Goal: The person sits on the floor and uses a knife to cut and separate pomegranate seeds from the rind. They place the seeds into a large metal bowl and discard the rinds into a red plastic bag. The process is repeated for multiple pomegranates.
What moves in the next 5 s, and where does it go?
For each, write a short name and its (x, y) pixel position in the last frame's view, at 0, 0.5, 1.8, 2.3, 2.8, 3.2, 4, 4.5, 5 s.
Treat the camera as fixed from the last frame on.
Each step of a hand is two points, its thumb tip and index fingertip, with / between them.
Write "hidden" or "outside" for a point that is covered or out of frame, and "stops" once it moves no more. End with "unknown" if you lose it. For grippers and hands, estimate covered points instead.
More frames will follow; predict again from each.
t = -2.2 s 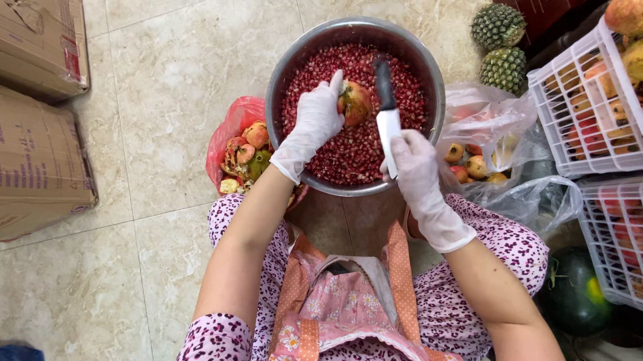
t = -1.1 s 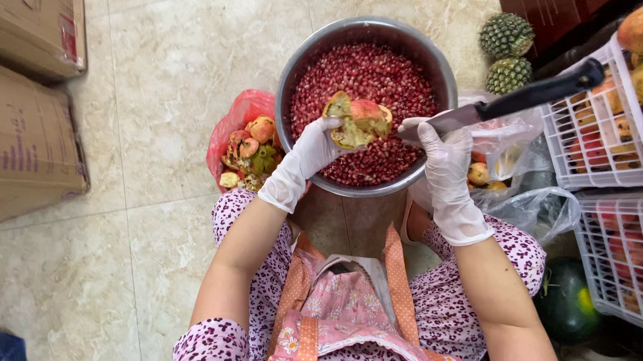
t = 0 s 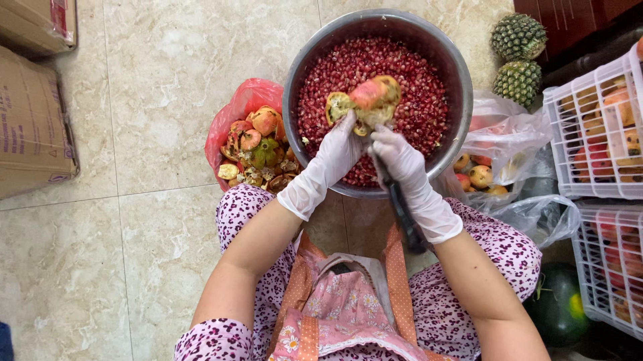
pomegranate half: (366, 103) (369, 112) (377, 117) (367, 120) (366, 120) (364, 113) (371, 113) (365, 108) (365, 104)
black-handled knife: (396, 197) (425, 172) (459, 147) (445, 148) (451, 134) (448, 136) (431, 154) (424, 153) (441, 153)
left hand: (348, 109)/(371, 107) (352, 113)/(370, 110) (362, 118)/(375, 115) (354, 121)/(362, 119) (348, 117)/(355, 115) (351, 116)/(357, 111) (355, 116)/(361, 115) (348, 107)/(354, 98) (348, 106)/(355, 99)
right hand: (373, 153)/(370, 147) (376, 147)/(385, 145) (404, 126)/(409, 126) (395, 133)/(402, 131) (395, 132)/(401, 133) (394, 129)/(400, 130) (385, 129)/(394, 127) (380, 139)/(386, 136) (392, 133)/(396, 130)

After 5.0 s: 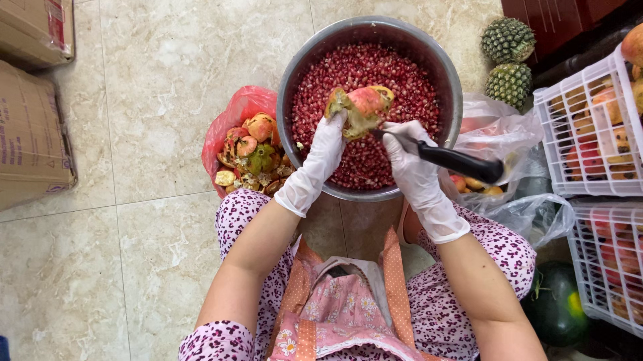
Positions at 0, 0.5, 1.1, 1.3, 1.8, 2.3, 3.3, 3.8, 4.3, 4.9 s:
pomegranate half: (359, 108) (368, 122) (364, 123) (364, 122) (366, 118) (367, 119) (369, 116) (366, 108) (368, 111) (344, 125)
black-handled knife: (434, 153) (401, 179) (382, 188) (379, 193) (400, 168) (419, 154) (400, 161) (425, 145) (440, 132) (434, 148)
left hand: (343, 110)/(349, 103) (353, 123)/(358, 115) (347, 123)/(354, 120) (346, 123)/(354, 121) (349, 120)/(354, 109) (350, 120)/(354, 109) (354, 116)/(354, 112) (353, 114)/(346, 97) (351, 114)/(346, 96) (345, 113)/(336, 100)
right hand: (385, 135)/(389, 132) (367, 158)/(372, 154) (356, 158)/(359, 156) (357, 156)/(357, 151) (365, 146)/(372, 144) (371, 136)/(378, 139) (364, 140)/(369, 137) (384, 125)/(389, 127) (391, 121)/(396, 125) (389, 127)/(394, 125)

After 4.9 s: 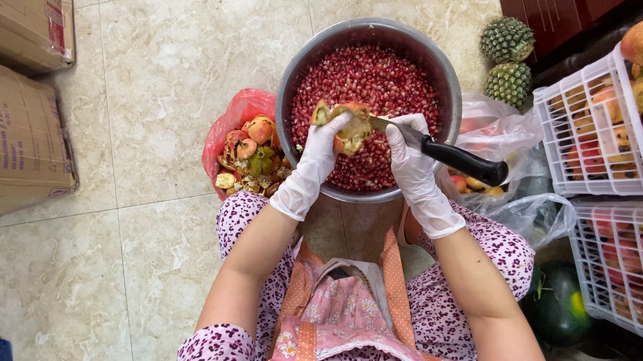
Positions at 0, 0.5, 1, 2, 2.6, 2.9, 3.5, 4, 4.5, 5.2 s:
pomegranate half: (344, 125) (345, 125) (350, 130) (335, 128) (341, 131) (311, 109) (250, 146) (253, 151) stops
black-handled knife: (434, 148) (423, 154) (385, 190) (402, 144) (381, 171) (436, 138) (457, 137) (430, 160) (413, 147) (440, 163)
pale piece of pomegranate pith: (337, 106) (337, 106) (337, 106) (337, 106) (337, 106) (337, 106) (337, 106) (343, 108) (324, 122) hidden
left hand: (344, 114)/(335, 101) (346, 110)/(346, 108) (353, 118)/(351, 113) (341, 113)/(339, 111) (345, 118)/(343, 114) (308, 97)/(305, 93) (282, 163)/(263, 135) (346, 114)/(334, 97) (317, 118)/(320, 109) (349, 120)/(348, 123)
right hand: (388, 127)/(394, 126) (380, 134)/(383, 132) (378, 153)/(370, 146) (363, 131)/(366, 128) (371, 129)/(367, 129) (390, 108)/(395, 108) (412, 110)/(416, 104) (405, 109)/(395, 102) (419, 147)/(429, 103) (438, 152)/(461, 100)

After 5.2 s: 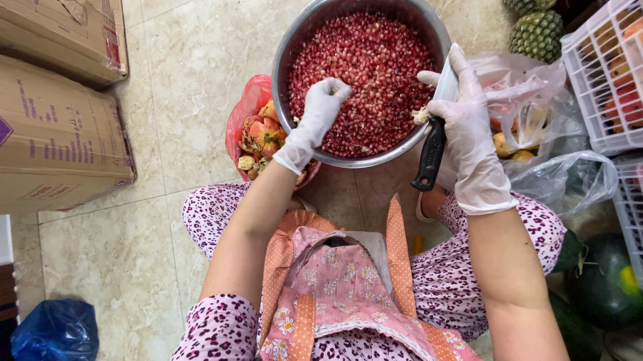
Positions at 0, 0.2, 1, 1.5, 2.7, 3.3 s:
black-handled knife: (438, 122) (439, 123) (433, 119) (438, 114) (416, 98) (413, 92)
left hand: (349, 90)/(348, 94) (337, 110)/(338, 111) (281, 102)/(286, 98) (297, 110)/(299, 113) (238, 122)/(256, 122) (252, 133)/(253, 141)
right hand: (432, 109)/(457, 48) (432, 109)/(457, 48) (426, 106)/(446, 45) (431, 101)/(454, 39) (401, 88)/(436, 31) (405, 84)/(409, 47)

